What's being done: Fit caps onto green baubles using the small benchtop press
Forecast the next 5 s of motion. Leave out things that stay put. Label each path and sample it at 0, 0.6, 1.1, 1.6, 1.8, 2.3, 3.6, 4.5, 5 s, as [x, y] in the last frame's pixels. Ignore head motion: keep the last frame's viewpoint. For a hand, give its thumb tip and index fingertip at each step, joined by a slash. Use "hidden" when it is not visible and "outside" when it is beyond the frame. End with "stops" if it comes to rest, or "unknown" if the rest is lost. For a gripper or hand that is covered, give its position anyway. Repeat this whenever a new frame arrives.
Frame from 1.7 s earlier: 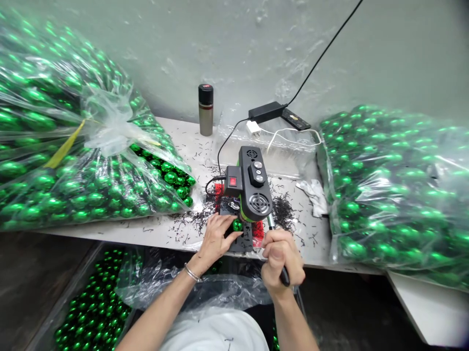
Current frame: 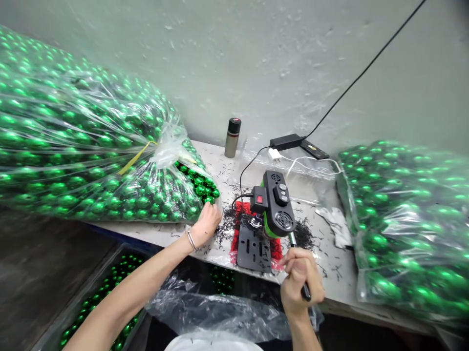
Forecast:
press lever with black grip: [302, 281] [302, 283] [301, 285] [301, 286] [300, 285] [300, 285] [317, 276] [303, 281] [302, 284]
shiny green bauble: hidden [242, 235] [257, 242] [251, 236] [250, 235] [256, 244] [249, 253] hidden hidden
shiny green bauble: hidden [217, 218] [217, 218] [217, 218] [217, 218] [217, 218] [217, 218] [232, 231] [253, 243]
left hand: [214, 216]/[217, 220] [246, 235]/[244, 227] [258, 247]/[257, 235] [249, 240]/[249, 231] [249, 238]/[249, 230] [257, 249]/[256, 238] [249, 261]/[249, 246] [233, 230]/[235, 220] [256, 248]/[256, 236]
right hand: [297, 260]/[287, 276] [295, 262]/[286, 275] [293, 265]/[283, 275] [292, 266]/[283, 274] [292, 266]/[283, 274] [293, 267]/[283, 275] [306, 252]/[297, 272] [297, 260]/[287, 275] [293, 263]/[285, 276]

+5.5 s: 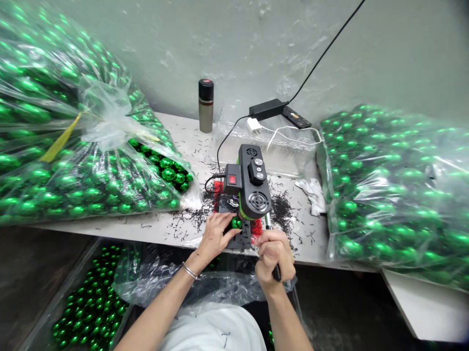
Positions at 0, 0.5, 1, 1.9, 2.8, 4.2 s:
press lever with black grip: [275, 263] [256, 255] [285, 259] [277, 259] [276, 264] [290, 257]
shiny green bauble: [236, 223] [236, 223] [222, 247] hidden hidden hidden
shiny green bauble: hidden hidden hidden [195, 182] [233, 221] [233, 224]
left hand: [238, 228]/[237, 217] [239, 228]/[237, 216] [227, 253]/[223, 226] [198, 186]/[197, 179] [236, 227]/[235, 215] [236, 231]/[234, 218]
right hand: [267, 247]/[258, 255] [255, 249]/[249, 252] [279, 235]/[268, 254] [272, 241]/[261, 256] [268, 244]/[260, 256] [282, 234]/[271, 254]

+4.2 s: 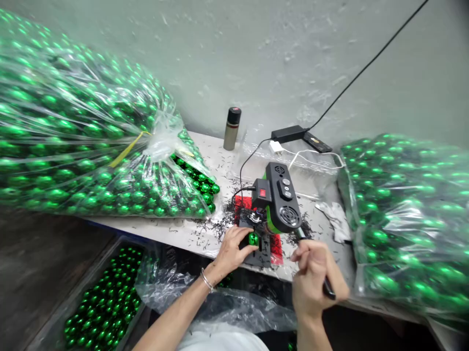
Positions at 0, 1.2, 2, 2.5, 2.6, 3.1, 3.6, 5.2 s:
press lever with black grip: [320, 276] [308, 280] [294, 280] [290, 278] [281, 274] [319, 274] [308, 276] [313, 268]
shiny green bauble: hidden [241, 229] [256, 238] [257, 238] [257, 238] [241, 259] hidden hidden
left hand: [256, 247]/[255, 233] [244, 230]/[242, 221] [259, 243]/[256, 232] [259, 243]/[257, 232] [259, 243]/[257, 232] [248, 271]/[243, 245] [213, 207]/[217, 201] [270, 286]/[270, 277]
right hand: [311, 252]/[299, 271] [301, 258]/[290, 272] [290, 268]/[278, 272] [286, 269]/[274, 269] [280, 266]/[271, 269] [309, 248]/[299, 268] [301, 255]/[291, 272] [276, 311]/[286, 292]

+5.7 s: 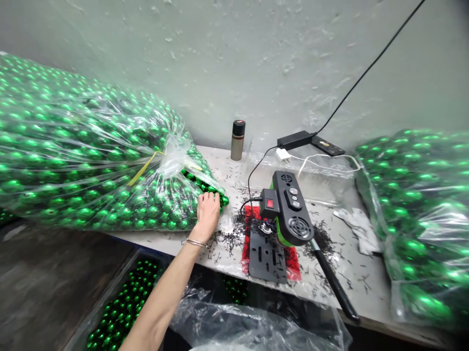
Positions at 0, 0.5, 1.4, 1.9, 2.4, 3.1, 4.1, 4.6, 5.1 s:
press lever with black grip: [336, 285] [336, 287] [331, 285] [331, 287] [337, 290] [307, 294] [330, 296] [328, 296] [327, 299]
shiny green bauble: hidden [225, 216] [264, 248] [267, 252] [268, 251] [270, 250] hidden hidden hidden
shiny green bauble: hidden hidden hidden hidden hidden hidden hidden [236, 228] [269, 247]
left hand: [215, 202]/[218, 198] [225, 210]/[227, 208] [268, 254]/[264, 242] [271, 257]/[269, 244] [269, 256]/[268, 244] [272, 258]/[268, 244] [227, 204]/[228, 199] [237, 225]/[238, 219] [267, 251]/[265, 239]

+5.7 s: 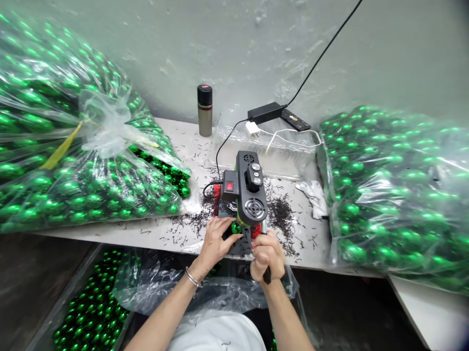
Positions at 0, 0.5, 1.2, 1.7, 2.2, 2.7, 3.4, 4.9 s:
press lever with black grip: [266, 266] [264, 264] [280, 265] [277, 265] [278, 269] [276, 268] [266, 266] [276, 265]
shiny green bauble: [237, 227] [236, 228] [210, 299] hidden hidden hidden hidden hidden
shiny green bauble: hidden hidden hidden [193, 189] [222, 226] [234, 225] [236, 227] hidden
left hand: [239, 232]/[237, 221] [239, 232]/[236, 221] [210, 229]/[203, 210] [197, 195]/[195, 183] [227, 226]/[226, 219] [236, 229]/[235, 218] [238, 232]/[236, 221] [191, 179]/[193, 175]
right hand: [262, 254]/[252, 257] [260, 254]/[251, 254] [272, 240]/[263, 259] [270, 243]/[261, 259] [270, 243]/[261, 259] [267, 244]/[260, 260] [261, 254]/[252, 256] [270, 244]/[261, 261]

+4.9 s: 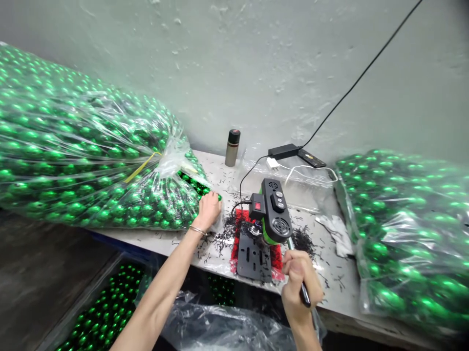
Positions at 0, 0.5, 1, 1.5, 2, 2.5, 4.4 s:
press lever with black grip: [301, 284] [300, 288] [298, 292] [294, 296] [288, 297] [304, 290] [313, 276]
shiny green bauble: hidden [239, 238] [252, 248] [257, 250] [258, 252] [256, 249] hidden
left hand: [218, 200]/[220, 198] [242, 238]/[242, 232] [255, 252]/[252, 243] [259, 255]/[257, 247] [258, 258]/[257, 249] [257, 257]/[255, 245] [213, 213]/[216, 209]
right hand: [294, 263]/[286, 279] [295, 264]/[285, 278] [291, 264]/[284, 276] [290, 270]/[280, 277] [287, 277]/[274, 277] [296, 264]/[287, 278] unknown

